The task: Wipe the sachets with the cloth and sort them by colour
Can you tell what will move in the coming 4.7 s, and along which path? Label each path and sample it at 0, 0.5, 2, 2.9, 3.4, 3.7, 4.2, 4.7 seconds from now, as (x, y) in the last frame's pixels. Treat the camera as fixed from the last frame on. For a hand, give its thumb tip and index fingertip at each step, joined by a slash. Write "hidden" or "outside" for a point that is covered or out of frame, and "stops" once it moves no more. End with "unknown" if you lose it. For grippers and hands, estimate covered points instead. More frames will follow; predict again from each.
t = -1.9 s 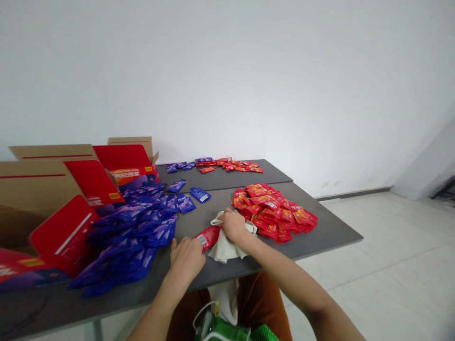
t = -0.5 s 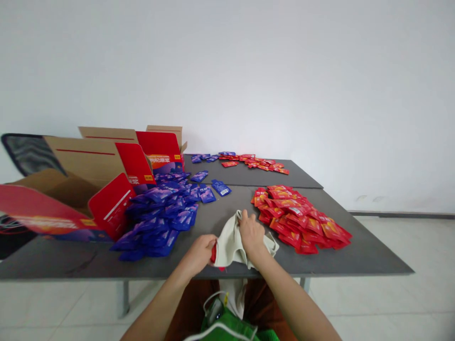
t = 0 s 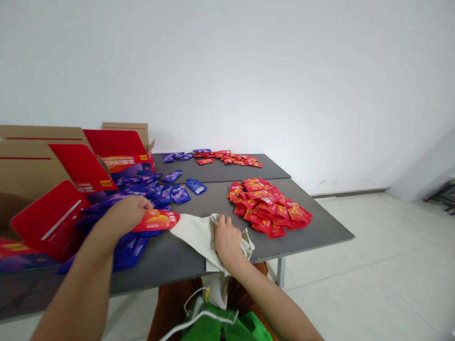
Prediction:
white cloth: (205, 237) (202, 248) (207, 263) hidden hidden (214, 227) (201, 213) (202, 236)
red sachet: (156, 221) (165, 250) hidden hidden hidden hidden hidden hidden
red sachet: (205, 161) (205, 161) (205, 161) (205, 161) (205, 160) (208, 160) (213, 201) (215, 222)
right hand: (221, 225)/(221, 223) (219, 224)/(220, 222) (227, 243)/(222, 236) unknown

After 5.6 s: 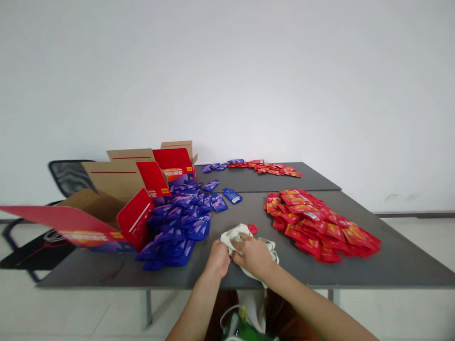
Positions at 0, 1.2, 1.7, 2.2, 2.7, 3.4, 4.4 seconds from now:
white cloth: (242, 244) (241, 250) (266, 243) (254, 249) (274, 245) (277, 256) (256, 254)
red sachet: (252, 229) (259, 241) (243, 251) (237, 263) (246, 252) (242, 250) (254, 180)
left hand: (237, 240)/(237, 237) (229, 265)/(241, 255) (223, 273)/(236, 256) (220, 274)/(235, 260) (220, 276)/(235, 256) (228, 258)/(234, 256) (245, 180)/(241, 180)
right hand: (237, 253)/(232, 247) (242, 254)/(232, 242) (262, 248)/(258, 234) (254, 255)/(246, 243) (265, 240)/(267, 226) (272, 256)/(275, 241) (253, 259)/(254, 249)

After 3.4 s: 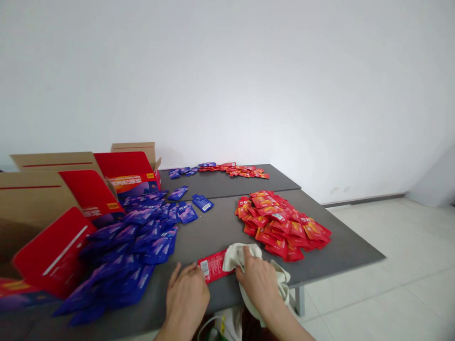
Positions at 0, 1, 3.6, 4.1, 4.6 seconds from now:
white cloth: (249, 265) (227, 269) (233, 251) (239, 255) (242, 260)
red sachet: (213, 266) (223, 187) hidden hidden hidden
red sachet: hidden hidden (227, 180) (223, 192) (223, 192)
left hand: (195, 280)/(204, 274) (213, 188)/(210, 187) (224, 172)/(221, 175) (212, 174)/(207, 174) unknown
right hand: (244, 266)/(246, 249) (223, 275)/(225, 262) (234, 259)/(231, 250) (241, 264)/(237, 252) (250, 275)/(242, 266)

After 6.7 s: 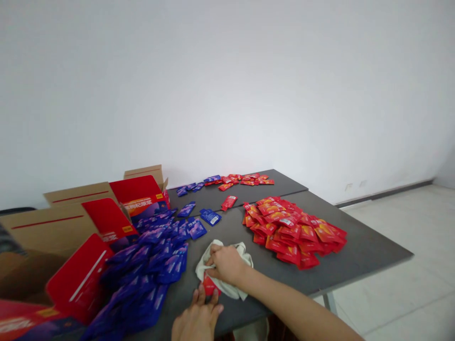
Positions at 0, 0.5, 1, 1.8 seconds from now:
white cloth: (223, 267) (221, 265) (232, 240) (225, 287)
red sachet: (210, 285) (209, 286) (204, 263) (212, 306)
left hand: (214, 307)/(218, 294) (215, 309)/(217, 298) (214, 278)/(202, 280) (212, 288)/(214, 292)
right hand: (207, 272)/(206, 266) (209, 274)/(209, 267) (221, 233)/(221, 233) (216, 301)/(205, 289)

